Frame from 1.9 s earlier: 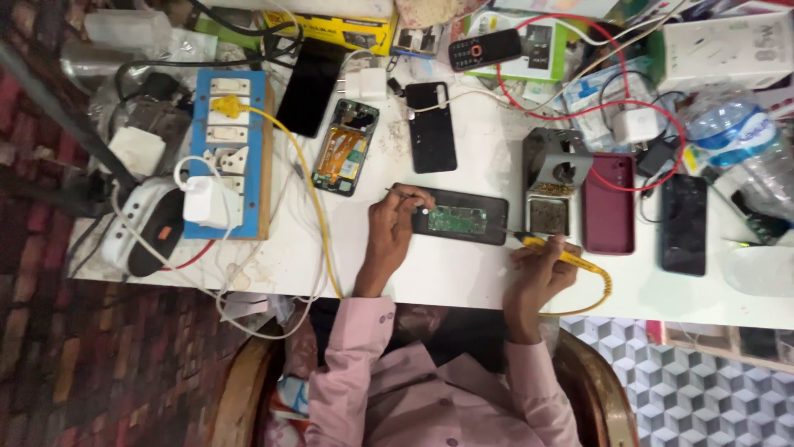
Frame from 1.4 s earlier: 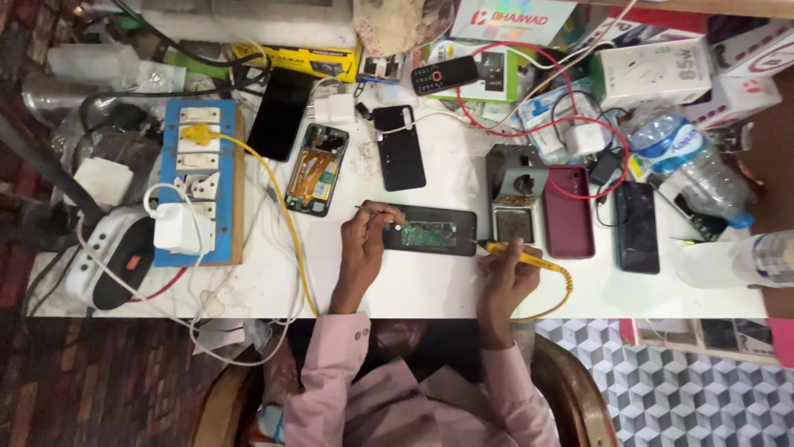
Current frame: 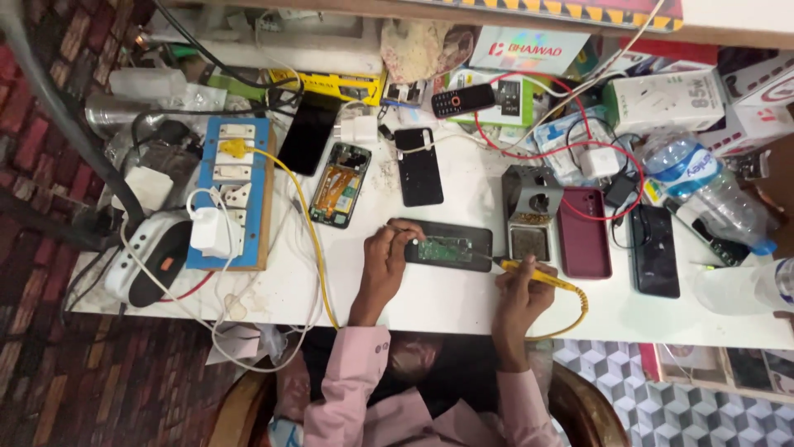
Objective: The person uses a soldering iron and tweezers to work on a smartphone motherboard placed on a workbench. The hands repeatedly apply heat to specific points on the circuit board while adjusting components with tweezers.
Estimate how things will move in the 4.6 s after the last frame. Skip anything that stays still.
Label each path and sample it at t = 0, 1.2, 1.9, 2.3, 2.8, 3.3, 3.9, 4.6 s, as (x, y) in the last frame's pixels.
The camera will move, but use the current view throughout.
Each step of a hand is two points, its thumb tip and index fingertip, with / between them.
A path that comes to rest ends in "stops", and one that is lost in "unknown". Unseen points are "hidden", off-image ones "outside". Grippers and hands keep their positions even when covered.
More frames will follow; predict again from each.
yellow soldering iron: (514, 266) (540, 278) (522, 275) stops
right hand: (530, 257)/(523, 264) (563, 276)/(549, 282) (545, 268)/(527, 270) (533, 264)/(519, 267) (535, 264)/(521, 268) (539, 265)/(523, 266) stops

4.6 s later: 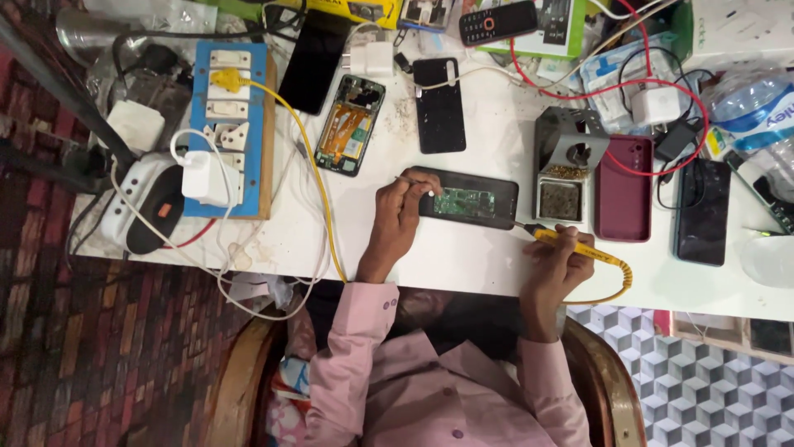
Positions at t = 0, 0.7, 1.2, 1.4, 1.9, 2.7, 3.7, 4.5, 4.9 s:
yellow soldering iron: (548, 236) (550, 240) (550, 239) (546, 238) (554, 242) (552, 237) (551, 239) (556, 243) (563, 248)
right hand: (574, 231)/(556, 232) (575, 236)/(559, 238) (578, 235)/(559, 236) (573, 234)/(555, 235) (582, 238)/(565, 241) (580, 232)/(560, 236) (578, 234)/(561, 238) (584, 239)/(568, 242) (593, 247)/(578, 247)

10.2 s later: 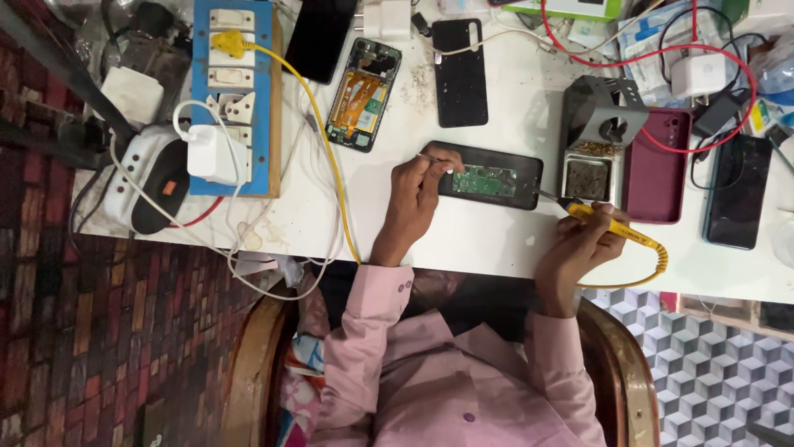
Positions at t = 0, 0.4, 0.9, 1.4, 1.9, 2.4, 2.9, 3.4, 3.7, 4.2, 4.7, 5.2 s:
left hand: (443, 159)/(442, 172) (446, 160)/(446, 172) (442, 161)/(447, 175) (436, 158)/(448, 167) (441, 159)/(450, 171) (440, 160)/(451, 171) (444, 158)/(451, 169) (443, 161)/(448, 171) (444, 160)/(453, 169) (389, 302)/(432, 294) (387, 327)/(427, 319) (408, 345)/(445, 334)
right hand: (611, 207)/(598, 209) (597, 202)/(584, 206) (595, 200)/(584, 206) (594, 201)/(581, 204) (591, 203)/(581, 204) (617, 212)/(594, 217) (604, 210)/(595, 209) (608, 209)/(591, 215) (609, 207)/(592, 212) (601, 205)/(587, 211) (615, 206)/(598, 215) (604, 204)/(592, 212)

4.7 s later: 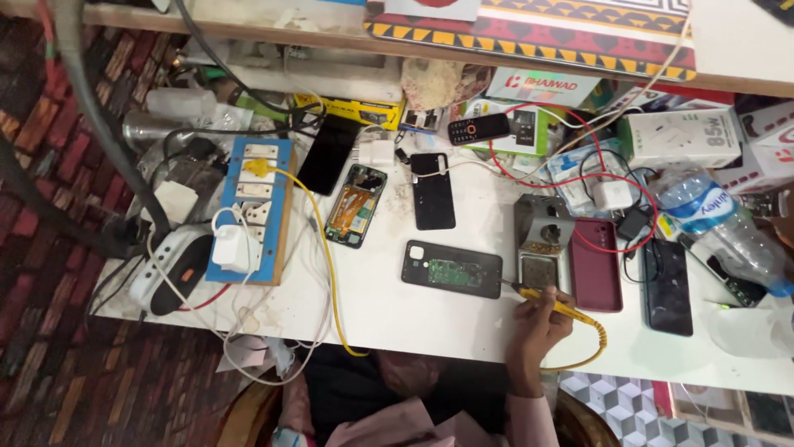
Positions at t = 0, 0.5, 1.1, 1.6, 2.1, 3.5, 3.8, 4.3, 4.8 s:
metal tweezers: hidden hidden hidden (412, 263) (407, 258) (412, 258) (410, 253) stops
left hand: (353, 376)/(384, 368) (369, 389)/(398, 379) (400, 405)/(426, 397) (418, 261)/(430, 253) (399, 251)/(424, 245) (398, 237)/(411, 242) (399, 239)/(409, 242) (405, 240)/(413, 239) (399, 239)/(405, 241)
right hand: (552, 290)/(542, 298) (544, 289)/(537, 297) (543, 291)/(534, 297) (551, 290)/(537, 298) (565, 296)/(541, 297) (558, 298)/(544, 308) (564, 300)/(549, 312) (562, 299)/(547, 310) (557, 295)/(540, 311)

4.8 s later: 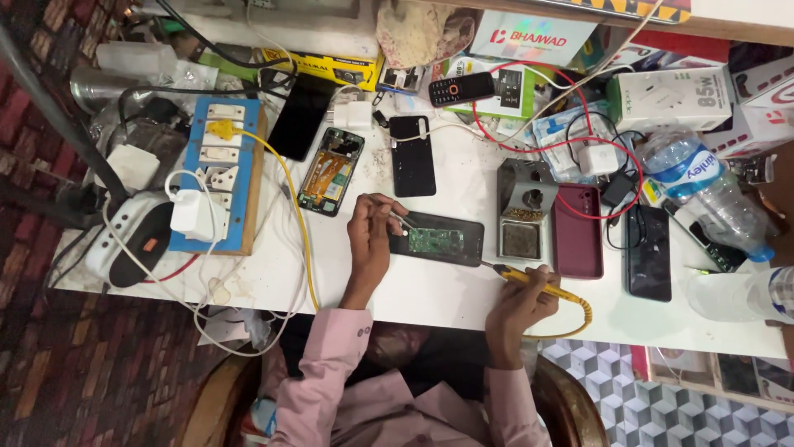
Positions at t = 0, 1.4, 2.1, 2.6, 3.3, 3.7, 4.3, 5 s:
metal tweezers: (395, 215) (386, 215) (396, 224) (396, 224) (403, 227) (403, 228) (410, 232) (410, 231)
left hand: (385, 205)/(392, 207) (391, 214)/(397, 219) (403, 220)/(410, 220) (401, 221)/(411, 218) (402, 226)/(414, 220) (404, 224)/(416, 219) (403, 226)/(416, 220) (403, 232)/(417, 225)
right hand: (544, 267)/(526, 282) (537, 267)/(531, 271) (538, 266)/(526, 274) (529, 258)/(520, 266) (524, 262)/(516, 270) (522, 262)/(515, 270) (521, 265)/(515, 271) (530, 259)/(519, 270)

